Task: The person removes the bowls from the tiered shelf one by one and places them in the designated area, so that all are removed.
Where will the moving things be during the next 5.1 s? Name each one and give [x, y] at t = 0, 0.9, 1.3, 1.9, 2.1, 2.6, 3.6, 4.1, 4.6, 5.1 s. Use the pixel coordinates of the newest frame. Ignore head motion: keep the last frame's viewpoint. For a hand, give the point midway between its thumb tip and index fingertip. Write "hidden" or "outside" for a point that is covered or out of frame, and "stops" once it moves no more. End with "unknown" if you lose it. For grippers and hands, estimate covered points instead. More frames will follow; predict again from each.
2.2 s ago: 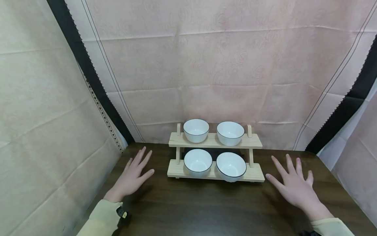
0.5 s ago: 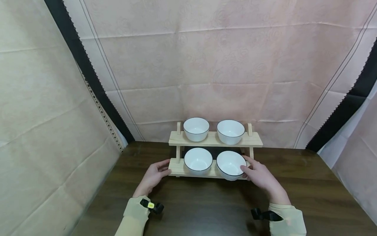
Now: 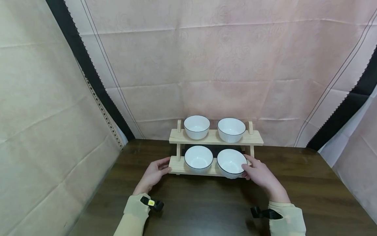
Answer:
white bowl with dark rim: [232, 163] [232, 164] [232, 163] [231, 164] [232, 165] [231, 169] [201, 196] [191, 194] [182, 192] [179, 190]
right hand: [241, 160] [241, 161] [241, 161] [241, 161] [241, 161] [241, 164] [208, 186] [199, 184] [190, 184] [187, 183]

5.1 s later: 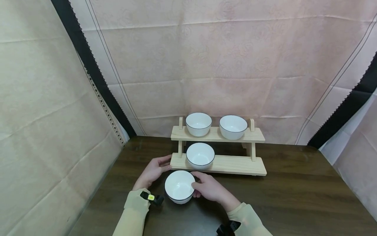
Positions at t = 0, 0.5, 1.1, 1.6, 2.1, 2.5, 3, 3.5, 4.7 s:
right hand: [188, 180] [187, 179] [186, 179] [185, 179] [185, 178] [185, 179] [187, 178] [192, 175] [212, 153]

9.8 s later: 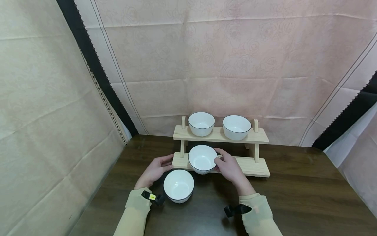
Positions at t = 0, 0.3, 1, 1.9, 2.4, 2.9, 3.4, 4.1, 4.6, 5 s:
white bowl with dark rim: [203, 159] [203, 159] [203, 161] [206, 170] [210, 181] [212, 186] [213, 188] [212, 190] stops
right hand: [213, 154] [213, 154] [213, 154] [215, 162] [218, 171] [218, 176] [219, 178] [218, 180] stops

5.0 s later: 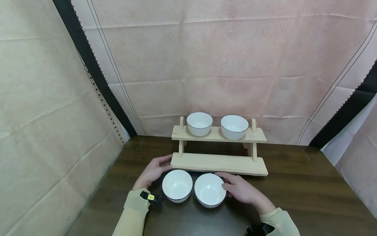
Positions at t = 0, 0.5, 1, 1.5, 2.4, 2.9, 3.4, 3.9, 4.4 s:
right hand: [217, 180] [217, 180] [217, 180] [217, 180] [224, 173] [233, 155] [245, 137] [247, 125] [245, 124]

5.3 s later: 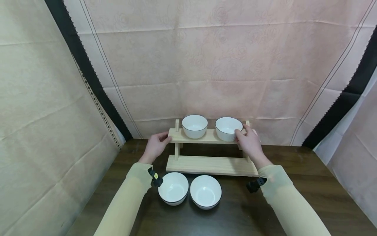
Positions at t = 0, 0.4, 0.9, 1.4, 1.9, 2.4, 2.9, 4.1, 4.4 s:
white bowl with dark rim: [229, 129] [229, 129] [229, 129] [228, 129] [229, 129] [230, 129] [231, 129] [227, 154] [230, 161]
right hand: [239, 126] [239, 127] [238, 127] [238, 128] [240, 129] [241, 129] [242, 130] [238, 154] [240, 160]

